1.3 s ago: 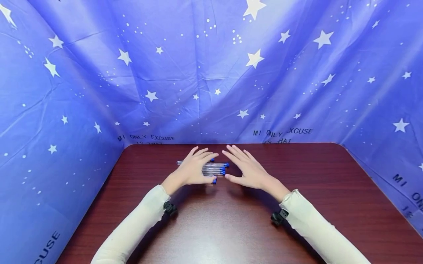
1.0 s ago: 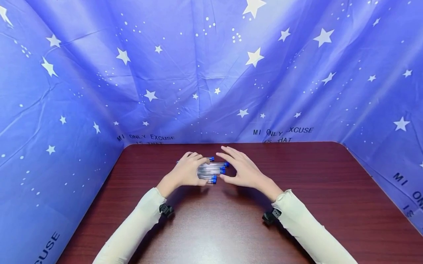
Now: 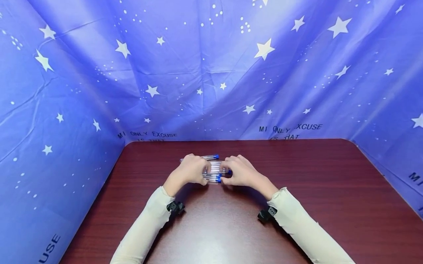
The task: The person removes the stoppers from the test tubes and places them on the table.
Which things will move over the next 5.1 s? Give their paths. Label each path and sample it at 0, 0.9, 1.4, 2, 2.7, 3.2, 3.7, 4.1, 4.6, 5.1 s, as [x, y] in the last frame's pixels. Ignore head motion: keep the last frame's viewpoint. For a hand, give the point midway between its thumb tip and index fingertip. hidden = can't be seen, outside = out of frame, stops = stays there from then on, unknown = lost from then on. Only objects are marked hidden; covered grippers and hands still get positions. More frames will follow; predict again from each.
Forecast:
clear test tube: [199, 179] [199, 181] [201, 182] [205, 173] [205, 157] [206, 154] [213, 152] [217, 153] [215, 153] [212, 151]
blue stopper: [219, 180] [218, 183] [220, 185] [225, 171] [229, 157] [231, 158] [238, 156] [242, 156] [239, 154] [238, 151]
left hand: [211, 179] [207, 182] [209, 185] [212, 175] [223, 157] [227, 155] [233, 153] [234, 152] [235, 154] [233, 150]
right hand: [228, 178] [227, 185] [229, 187] [231, 173] [236, 159] [238, 161] [244, 160] [249, 158] [245, 156] [244, 150]

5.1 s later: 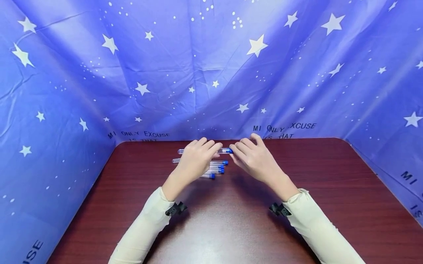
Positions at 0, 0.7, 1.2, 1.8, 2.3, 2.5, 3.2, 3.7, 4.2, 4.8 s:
right hand: [237, 150] [237, 152] [240, 160] [239, 161] [239, 157] [239, 153] [238, 150] [238, 157] stops

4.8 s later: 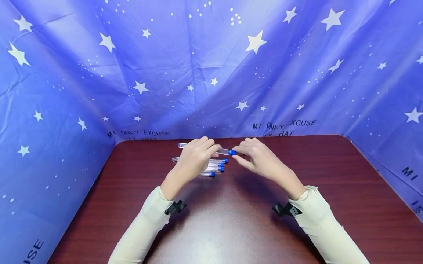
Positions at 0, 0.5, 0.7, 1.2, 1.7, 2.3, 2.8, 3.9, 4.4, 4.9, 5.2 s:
clear test tube: [204, 149] [204, 148] [204, 149] [206, 150] [215, 158] [223, 177] [222, 183] [218, 189] stops
blue stopper: [233, 153] [233, 151] [233, 151] [235, 150] [243, 142] [250, 147] [248, 155] [247, 161] stops
left hand: [225, 149] [225, 149] [226, 149] [226, 150] [236, 157] [244, 177] [242, 184] [239, 189] [239, 189] [238, 190] [236, 192]
right hand: [239, 155] [240, 153] [240, 153] [242, 150] [251, 143] [258, 149] [256, 156] [256, 162] stops

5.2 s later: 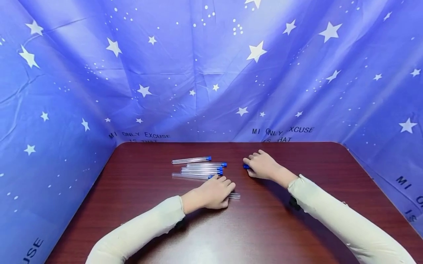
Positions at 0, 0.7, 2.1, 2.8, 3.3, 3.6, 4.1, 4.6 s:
clear test tube: [191, 176] [191, 176] [191, 176] [191, 176] [191, 176] [192, 177] [194, 178] [198, 169]
blue stopper: [210, 177] [210, 177] [210, 177] [210, 177] [210, 177] [212, 179] [215, 174] [218, 169]
left hand: [234, 195] [235, 196] [229, 180] [207, 174] [203, 178] [204, 179] [204, 180] [212, 168]
right hand: [254, 167] [255, 169] [245, 163] [222, 175] [218, 179] [218, 182] [218, 180] [224, 170]

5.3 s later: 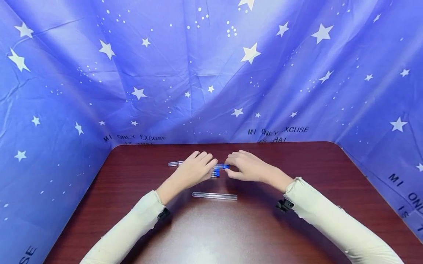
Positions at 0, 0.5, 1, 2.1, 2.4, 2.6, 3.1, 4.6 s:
clear test tube: [204, 166] [208, 166] [211, 168] [214, 167] [216, 166] [215, 167] [216, 167] [215, 172]
blue stopper: [226, 167] [231, 168] [235, 169] [238, 167] [239, 166] [238, 167] [240, 168] [243, 168]
left hand: [218, 164] [223, 165] [226, 169] [227, 167] [226, 167] [227, 168] [231, 168] [231, 173]
right hand: [232, 170] [239, 172] [242, 172] [244, 166] [245, 166] [246, 167] [246, 167] [252, 164]

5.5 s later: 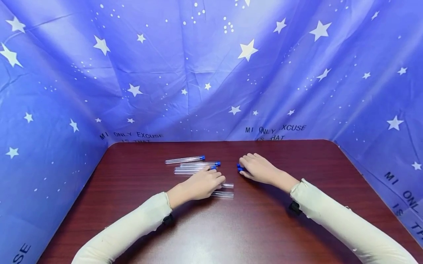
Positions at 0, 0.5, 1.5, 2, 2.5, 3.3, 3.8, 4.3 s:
clear test tube: [211, 184] [210, 187] [210, 192] stops
left hand: [227, 185] [226, 188] [227, 192] [223, 196] [222, 198] [224, 197] [225, 183] [211, 171]
right hand: [247, 170] [248, 171] [248, 170] [248, 166] [249, 165] [249, 166] [242, 165] [224, 169]

